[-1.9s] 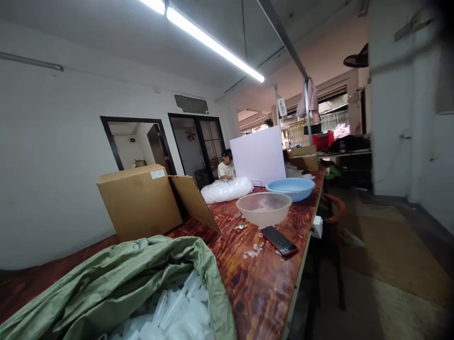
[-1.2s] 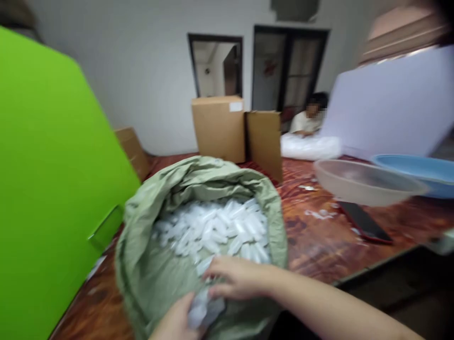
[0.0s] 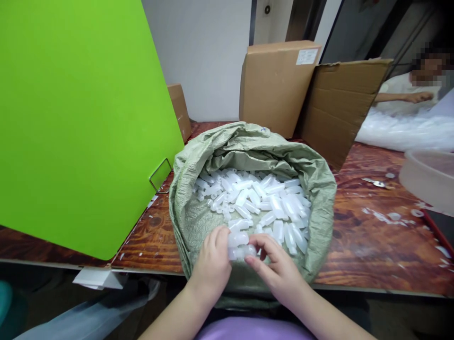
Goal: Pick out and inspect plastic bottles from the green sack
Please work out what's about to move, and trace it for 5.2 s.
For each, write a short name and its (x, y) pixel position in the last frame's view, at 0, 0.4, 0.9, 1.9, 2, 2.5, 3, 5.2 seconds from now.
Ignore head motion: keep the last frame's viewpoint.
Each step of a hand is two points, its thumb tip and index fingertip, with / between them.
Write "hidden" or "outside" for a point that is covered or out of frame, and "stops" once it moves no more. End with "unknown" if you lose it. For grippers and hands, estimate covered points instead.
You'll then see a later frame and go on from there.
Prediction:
bunch of translucent plastic bottles: (236, 246) (243, 244) (247, 245) (256, 244) (256, 244) (255, 244) (254, 244) hidden
left hand: (220, 247)/(229, 232) (225, 244)/(235, 231) (232, 251)/(242, 237) (238, 244)/(243, 238) (238, 244)/(243, 238) (238, 244)/(243, 238) (237, 245)/(241, 237) (231, 338)/(233, 333)
right hand: (248, 257)/(246, 246) (252, 260)/(247, 252) (260, 260)/(249, 251) (257, 249)/(263, 267) (255, 255)/(259, 254) (256, 257)/(259, 258) (253, 255)/(258, 261) (315, 247)/(314, 236)

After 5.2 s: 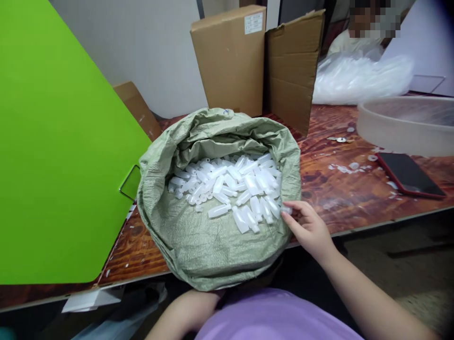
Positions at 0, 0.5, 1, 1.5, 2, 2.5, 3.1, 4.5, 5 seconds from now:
small clear bottle cap: (287, 210) (288, 214) (288, 215) (257, 221) (243, 241) (234, 253) (227, 265) hidden hidden
bunch of translucent plastic bottles: hidden hidden (237, 214) (235, 236) (228, 250) (216, 253) (210, 264) (196, 254) (194, 274)
small clear bottle cap: hidden hidden hidden hidden hidden hidden hidden (195, 207) (187, 248)
left hand: (221, 315)/(223, 310) (221, 216)/(222, 212) (242, 221)/(235, 220) (231, 242)/(235, 229) (226, 252)/(236, 237) (221, 260)/(229, 259) (214, 266)/(225, 271) (203, 259)/(204, 255) (195, 278)/(203, 285)
right hand: (284, 214)/(283, 205) (286, 219)/(284, 210) (287, 219)/(284, 210) (261, 226)/(254, 219) (247, 247)/(237, 244) (239, 261)/(231, 257) (238, 281)/(225, 279) (197, 213)/(197, 210) (188, 251)/(181, 245)

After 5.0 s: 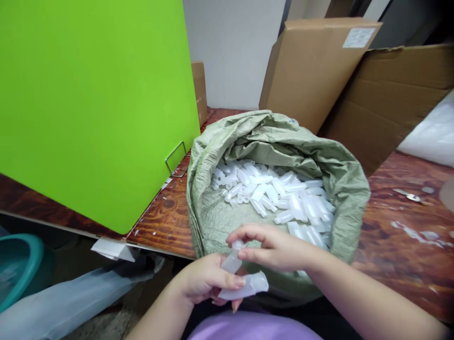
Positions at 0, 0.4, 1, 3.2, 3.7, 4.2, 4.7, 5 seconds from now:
bunch of translucent plastic bottles: (238, 277) (252, 295) (260, 284) hidden hidden hidden hidden hidden
small clear bottle cap: (238, 246) (260, 267) (270, 267) hidden hidden hidden hidden hidden
small clear bottle cap: hidden hidden hidden (340, 234) (344, 253) (343, 251) (342, 251) (340, 247)
left hand: (244, 284)/(242, 292) (257, 301)/(255, 314) (273, 300)/(262, 300) unknown
right hand: (241, 252)/(230, 241) (270, 278)/(255, 275) (267, 263)/(267, 269) (337, 236)/(332, 227) (344, 255)/(341, 245) (341, 254)/(339, 246) (341, 253)/(337, 245) (339, 253)/(336, 242)

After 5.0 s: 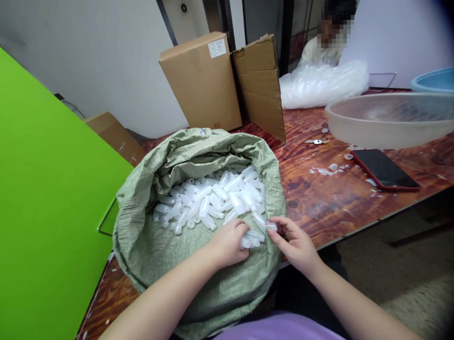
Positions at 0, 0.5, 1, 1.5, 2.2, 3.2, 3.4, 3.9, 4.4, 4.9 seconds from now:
small clear bottle cap: (271, 227) (255, 254) (225, 285) (210, 295) (212, 304) hidden hidden hidden hidden hidden
bunch of translucent plastic bottles: (250, 239) (234, 259) (204, 288) (191, 298) (189, 301) (197, 283) (197, 289) (187, 282) (173, 290) (195, 275)
small clear bottle cap: hidden hidden hidden hidden hidden hidden hidden hidden (180, 238) (201, 277)
left hand: (244, 250)/(251, 233) (236, 276)/(241, 252) (208, 321)/(219, 298) (190, 331)/(206, 309) (189, 331)/(204, 308) (194, 303)/(199, 271) (193, 304)/(197, 273) (182, 300)/(184, 268) (184, 305)/(179, 274) (187, 294)/(185, 263)
right hand: (271, 233)/(269, 222) (268, 259)/(252, 256) (237, 293)/(223, 293) (221, 308)/(208, 309) (226, 313)/(211, 312) (209, 276)/(214, 274) (203, 273)/(215, 284) (189, 232)/(188, 231) (182, 247)/(173, 242) (203, 285)/(195, 276)

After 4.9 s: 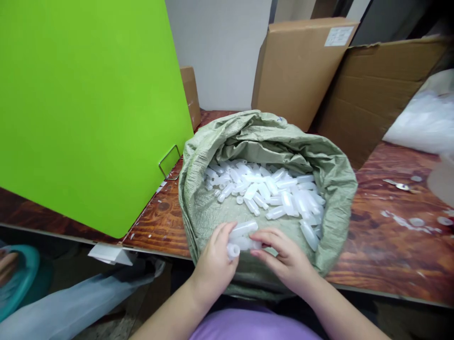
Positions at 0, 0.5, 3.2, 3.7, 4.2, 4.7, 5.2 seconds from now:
bunch of translucent plastic bottles: (241, 239) (247, 253) outside hidden hidden hidden hidden
small clear bottle cap: (255, 244) (263, 261) hidden hidden hidden hidden hidden
translucent plastic bottle: hidden hidden hidden (231, 242) (256, 249) (264, 240) (264, 234)
left hand: (229, 250)/(234, 224) (250, 278)/(250, 245) unknown
right hand: (255, 251)/(249, 240) (263, 265)/(256, 261) (378, 335)/(366, 324) (280, 269)/(273, 263) (296, 269)/(290, 266) (272, 245)/(264, 241) (280, 231)/(272, 230)

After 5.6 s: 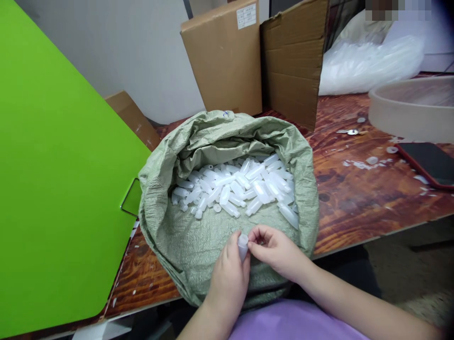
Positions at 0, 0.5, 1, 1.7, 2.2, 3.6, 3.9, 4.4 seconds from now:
translucent plastic bottle: (243, 246) (238, 261) (205, 251) (195, 260) (204, 256) (226, 287) (225, 288) (221, 292)
small clear bottle cap: hidden hidden hidden hidden (213, 224) (236, 283) (234, 281) hidden
left hand: (246, 252)/(240, 234) (250, 269)/(249, 252) (212, 250)/(212, 242) (197, 255)/(205, 253) (210, 259)/(210, 249) (229, 304)/(225, 304) (223, 304)/(220, 304) (222, 303)/(220, 307)
right hand: (246, 245)/(249, 245) (255, 262)/(248, 262) unknown

